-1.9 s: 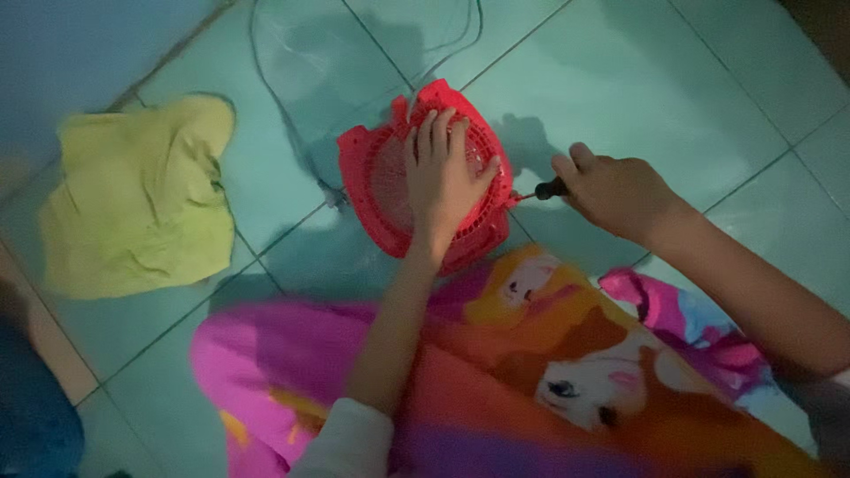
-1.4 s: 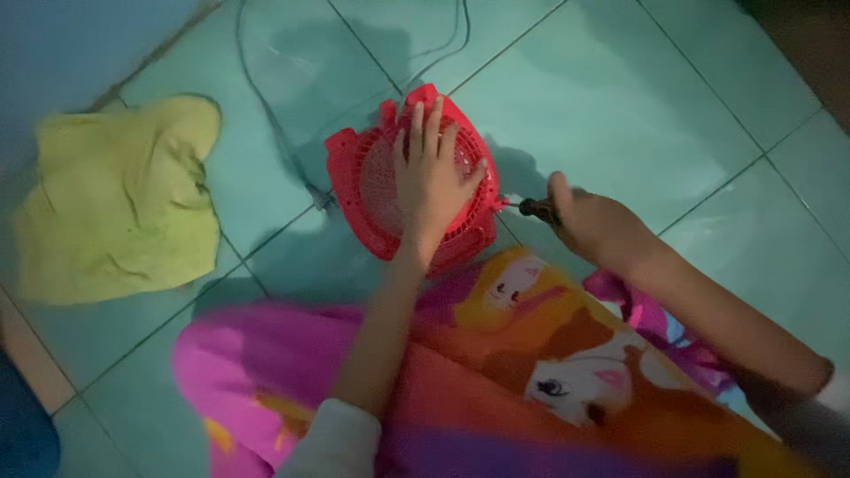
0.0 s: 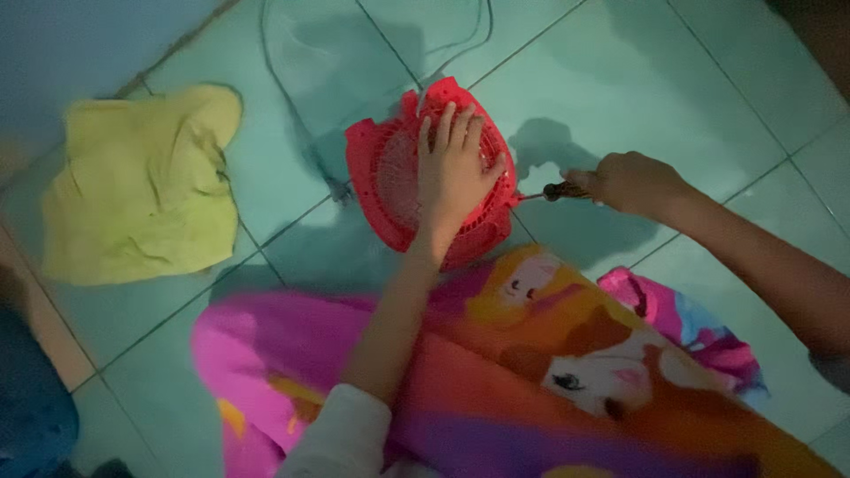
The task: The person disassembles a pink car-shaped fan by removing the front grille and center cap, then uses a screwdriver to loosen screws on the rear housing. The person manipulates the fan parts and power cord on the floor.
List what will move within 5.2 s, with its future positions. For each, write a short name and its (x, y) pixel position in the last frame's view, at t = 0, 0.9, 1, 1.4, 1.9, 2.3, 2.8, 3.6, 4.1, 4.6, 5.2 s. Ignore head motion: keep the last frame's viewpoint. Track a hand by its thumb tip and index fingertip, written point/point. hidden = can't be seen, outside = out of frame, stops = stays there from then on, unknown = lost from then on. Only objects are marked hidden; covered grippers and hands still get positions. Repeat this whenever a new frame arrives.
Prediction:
black-handled screwdriver: (559, 191) (554, 190) (556, 190) (554, 191) (562, 184) (544, 192) (559, 195) (539, 186) (553, 211) (544, 194) (558, 194)
left hand: (500, 157)/(477, 119) (504, 159)/(474, 102) (500, 164)/(478, 105) (502, 159)/(471, 116) (502, 161)/(474, 107) (505, 158)/(482, 99) (502, 161)/(472, 111) (503, 162)/(478, 116) (505, 158)/(476, 96) (501, 161)/(475, 114) (504, 158)/(490, 94)
right hand: (578, 192)/(564, 178) (545, 198)/(588, 174) (574, 212)/(574, 161) (563, 198)/(571, 182) (568, 191)/(588, 163) (545, 205)/(556, 180) (566, 211)/(567, 176) (531, 179)/(563, 180) (587, 246)/(551, 207) (538, 203)/(553, 182) (596, 196)/(582, 180)

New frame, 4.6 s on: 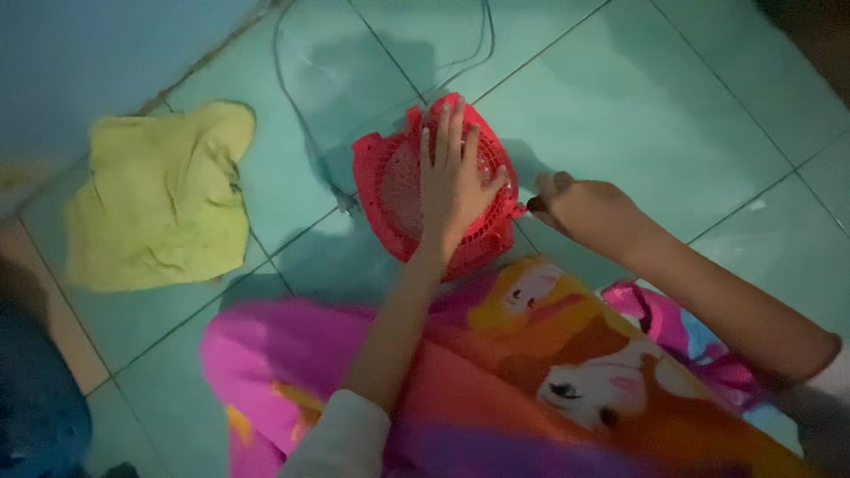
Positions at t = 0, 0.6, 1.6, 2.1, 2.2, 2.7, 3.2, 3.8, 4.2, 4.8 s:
black-handled screwdriver: (541, 204) (554, 204) (539, 207) (546, 202) (548, 200) (547, 194) (549, 194) (556, 201) (569, 208) (599, 190)
left hand: (499, 172)/(473, 126) (502, 169)/(486, 107) (498, 173)/(471, 124) (499, 172)/(481, 110) (497, 172)/(471, 127) (502, 169)/(487, 106) (501, 169)/(476, 126) (503, 170)/(497, 111) (499, 172)/(478, 129) (503, 168)/(485, 128)
right hand: (535, 213)/(550, 192) (592, 206)/(578, 191) (554, 227)/(550, 180) (547, 183)/(590, 191) (555, 193)/(595, 190) (572, 193)/(557, 179) (536, 185)/(568, 168) (552, 215)/(549, 188) (580, 224)/(590, 202) (579, 206)/(604, 208)

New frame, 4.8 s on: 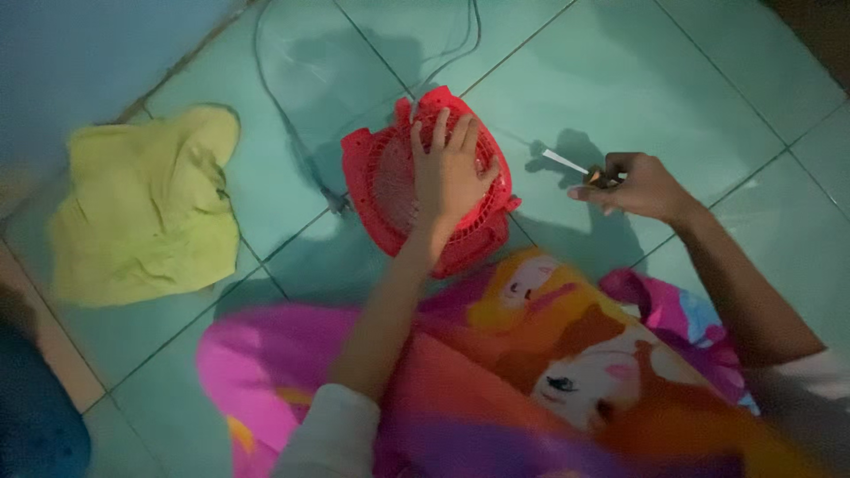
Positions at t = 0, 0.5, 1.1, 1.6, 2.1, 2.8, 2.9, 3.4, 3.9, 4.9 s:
pink car-shaped fan: (428, 182) (429, 177) (435, 181) (431, 184) (435, 186) (432, 181) (426, 184) (436, 181) (439, 178) (441, 155)
black-handled screwdriver: (592, 175) (564, 189) (593, 136) (594, 164) stops
left hand: (494, 158)/(474, 118) (500, 156)/(476, 114) (505, 156)/(482, 116) (504, 156)/(477, 117) (501, 146)/(478, 114) (370, 221)/(352, 191) (385, 233)/(362, 204) (413, 235)/(374, 198) (410, 235)/(373, 200) (391, 190)/(351, 164)
right hand: (573, 194)/(600, 194) (541, 214)/(570, 206) (596, 153)/(610, 131) (530, 217)/(535, 178) (520, 213)/(523, 177) (504, 225)/(510, 167) (505, 225)/(510, 168) (513, 219)/(511, 157) (509, 206)/(503, 161) (531, 124)/(529, 120)

